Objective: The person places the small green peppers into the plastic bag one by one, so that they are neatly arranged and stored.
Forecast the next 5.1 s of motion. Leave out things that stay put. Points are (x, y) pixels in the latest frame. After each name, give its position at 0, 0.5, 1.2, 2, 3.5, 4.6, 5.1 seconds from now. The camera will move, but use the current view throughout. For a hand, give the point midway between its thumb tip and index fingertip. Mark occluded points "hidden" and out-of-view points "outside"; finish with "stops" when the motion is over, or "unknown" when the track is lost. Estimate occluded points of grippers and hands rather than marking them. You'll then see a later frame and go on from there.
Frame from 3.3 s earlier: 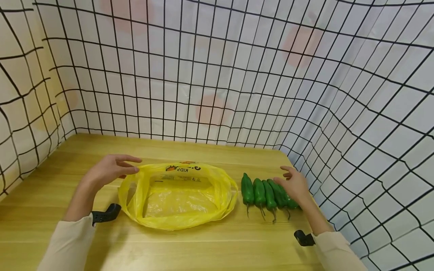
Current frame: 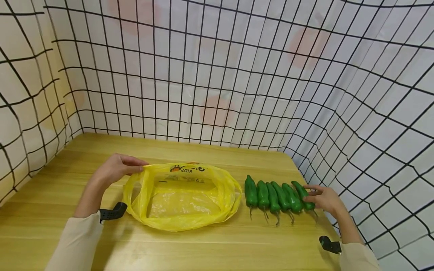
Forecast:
slender green pepper: (303, 195) (301, 185) (288, 177) (266, 170) (223, 172) (193, 184) (184, 187)
right hand: (305, 191) (302, 183) (289, 175) (267, 168) (225, 171) (196, 184) (185, 188)

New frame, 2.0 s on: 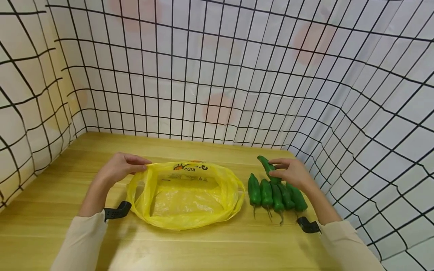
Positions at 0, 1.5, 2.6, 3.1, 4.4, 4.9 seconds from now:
slender green pepper: (270, 169) (226, 172) (197, 184) (187, 186) (173, 188) (167, 188)
right hand: (271, 167) (228, 171) (199, 183) (188, 187) (174, 186) (168, 186)

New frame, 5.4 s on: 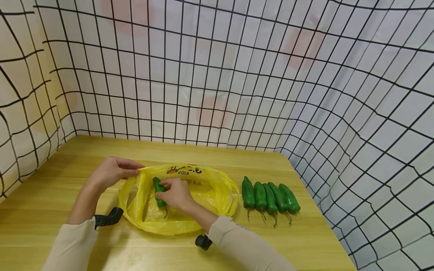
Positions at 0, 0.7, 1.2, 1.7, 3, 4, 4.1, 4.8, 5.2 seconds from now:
right hand: (160, 189) (158, 191) (158, 191) (159, 189) (193, 179) (248, 173) (256, 173) (283, 175) (290, 182)

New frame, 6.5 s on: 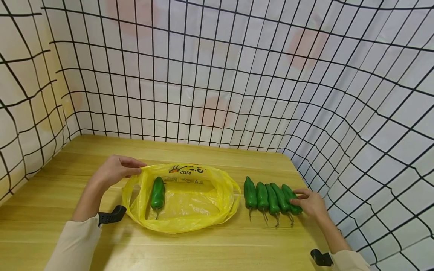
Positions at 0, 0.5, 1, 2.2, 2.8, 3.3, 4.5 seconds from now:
plump green pepper: (292, 199) (292, 199) (293, 200) (288, 189) (274, 181) (258, 176) (233, 179)
right hand: (294, 195) (295, 196) (295, 196) (289, 186) (276, 178) (260, 175) (239, 178)

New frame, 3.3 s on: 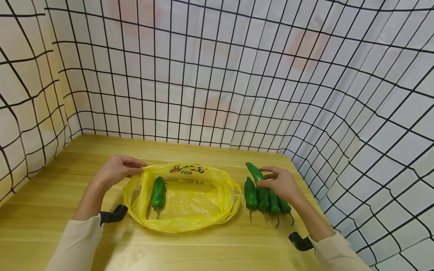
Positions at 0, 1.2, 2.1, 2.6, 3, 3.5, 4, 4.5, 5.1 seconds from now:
plump green pepper: (258, 176) (235, 179) (214, 185) (200, 187) (191, 187) (183, 189) (181, 188) (178, 190) (176, 193)
right hand: (261, 175) (240, 178) (219, 184) (204, 185) (195, 186) (186, 187) (184, 188) (181, 188) (177, 190)

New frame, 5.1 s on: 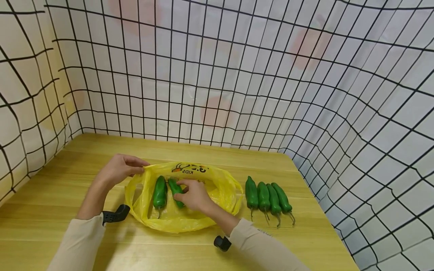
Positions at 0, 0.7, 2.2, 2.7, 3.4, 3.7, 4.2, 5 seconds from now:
right hand: (178, 189) (177, 191) (177, 192) (181, 187) (196, 177) (204, 174) (221, 172) (247, 178)

